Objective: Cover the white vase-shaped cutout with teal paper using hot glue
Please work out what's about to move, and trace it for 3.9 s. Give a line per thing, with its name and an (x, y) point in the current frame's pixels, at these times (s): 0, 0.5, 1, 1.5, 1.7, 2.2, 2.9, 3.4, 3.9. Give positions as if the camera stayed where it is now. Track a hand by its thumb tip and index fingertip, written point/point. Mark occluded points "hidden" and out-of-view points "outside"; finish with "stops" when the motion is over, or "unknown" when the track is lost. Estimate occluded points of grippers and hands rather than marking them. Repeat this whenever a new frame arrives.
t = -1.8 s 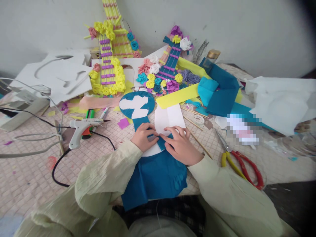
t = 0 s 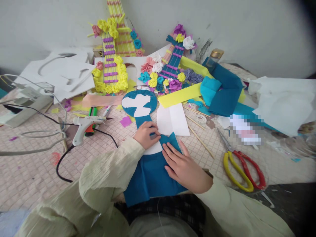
left hand: (160, 136)/(159, 136) (160, 136)/(159, 136) (160, 136)/(159, 136) (160, 136)/(160, 136) (160, 136)/(160, 136) (166, 146)/(165, 146) (164, 149)/(161, 140) (164, 149)/(160, 142) (157, 155)/(155, 148)
right hand: (165, 166)/(160, 152) (180, 142)/(173, 140) (165, 137)/(168, 138) (167, 143)/(166, 142) (168, 144)/(166, 143) stops

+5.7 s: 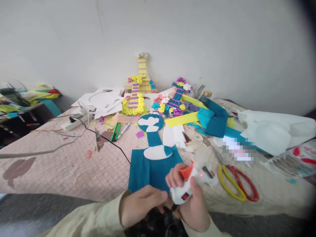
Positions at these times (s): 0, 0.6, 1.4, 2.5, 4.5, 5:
white hot glue gun: (195, 176) (211, 176) (194, 165) (193, 167) (206, 167) (206, 164)
teal paper sheet: (154, 170) (163, 172) (163, 170) (162, 168) (163, 170) (165, 174)
left hand: (171, 194)/(178, 219) (169, 155)/(167, 153) (163, 150)/(164, 151) (165, 148)/(164, 150) unknown
right hand: (194, 176)/(178, 170) (199, 173)/(195, 171) (182, 162)/(182, 169) (181, 165)/(180, 169) (197, 165)/(193, 169) (195, 161)/(192, 163)

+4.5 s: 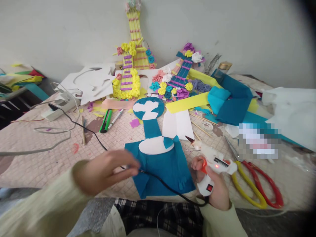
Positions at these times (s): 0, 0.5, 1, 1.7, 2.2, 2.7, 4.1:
white hot glue gun: (215, 163) (212, 154) (191, 151) (187, 149) (189, 149) (190, 149) hidden
teal paper sheet: (160, 170) (164, 170) (161, 171) (160, 171) (161, 171) (161, 171) (154, 173)
right hand: (206, 167)/(200, 170) (203, 160)/(199, 163) (185, 158)/(185, 164) (182, 155)/(181, 157) (183, 155)/(184, 163) (184, 155)/(184, 162) unknown

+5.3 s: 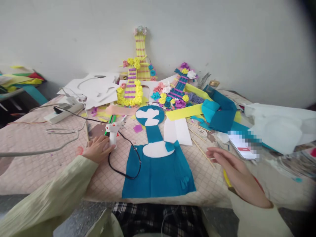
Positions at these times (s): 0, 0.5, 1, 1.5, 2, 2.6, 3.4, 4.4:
wooden stick: (203, 152) (210, 143) (169, 141) (176, 135) (174, 144) (174, 145) (172, 148) (172, 152)
left hand: (113, 145)/(110, 144) (107, 145)/(105, 143) (106, 145)/(103, 143) (104, 145)/(102, 146) (125, 149)/(122, 152) (163, 146)/(167, 141) (166, 149)/(169, 145) (167, 149)/(168, 151)
right hand: (214, 154)/(209, 150) (214, 149)/(214, 151) (178, 139)/(173, 141) (185, 140)/(181, 138) (183, 146)/(178, 146) (182, 146)/(177, 146) (181, 149)/(175, 148) (179, 152)/(175, 152)

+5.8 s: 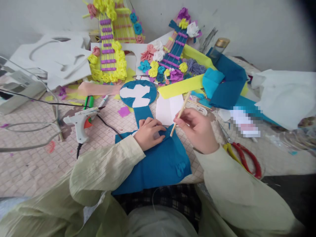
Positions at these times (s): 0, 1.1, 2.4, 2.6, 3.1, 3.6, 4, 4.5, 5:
wooden stick: (180, 114) (178, 123) (173, 125) (172, 125) (182, 118) (201, 119) (203, 125) (206, 132) (206, 132)
left hand: (165, 136)/(166, 132) (165, 136)/(166, 131) (163, 136)/(165, 132) (163, 136)/(165, 131) (163, 135)/(166, 129) (159, 135)/(161, 131) (159, 133)/(161, 126) (157, 130)/(160, 128) (157, 130)/(157, 131)
right hand: (177, 119)/(178, 117) (175, 128)/(176, 126) (169, 130)/(171, 128) (169, 129)/(171, 128) (177, 124)/(179, 122) (201, 126)/(203, 126) (191, 126)/(192, 124) (163, 128)/(161, 128) (160, 127)/(160, 129)

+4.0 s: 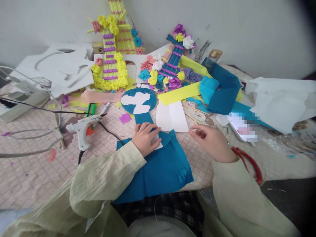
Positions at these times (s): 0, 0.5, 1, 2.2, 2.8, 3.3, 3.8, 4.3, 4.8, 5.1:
wooden stick: (203, 130) (206, 137) stops
left hand: (160, 139)/(162, 132) (158, 136)/(160, 134) (158, 136)/(158, 137) (158, 137)/(160, 138) (163, 144)/(168, 139) stops
right hand: (191, 132)/(191, 129) (164, 133)/(161, 134) (160, 132)/(160, 134) (164, 129)/(163, 129) (171, 136)/(175, 141) (169, 136)/(169, 141) (174, 145)/(168, 140) (168, 148)/(165, 137) (171, 145)/(166, 136) (170, 145)/(167, 137)

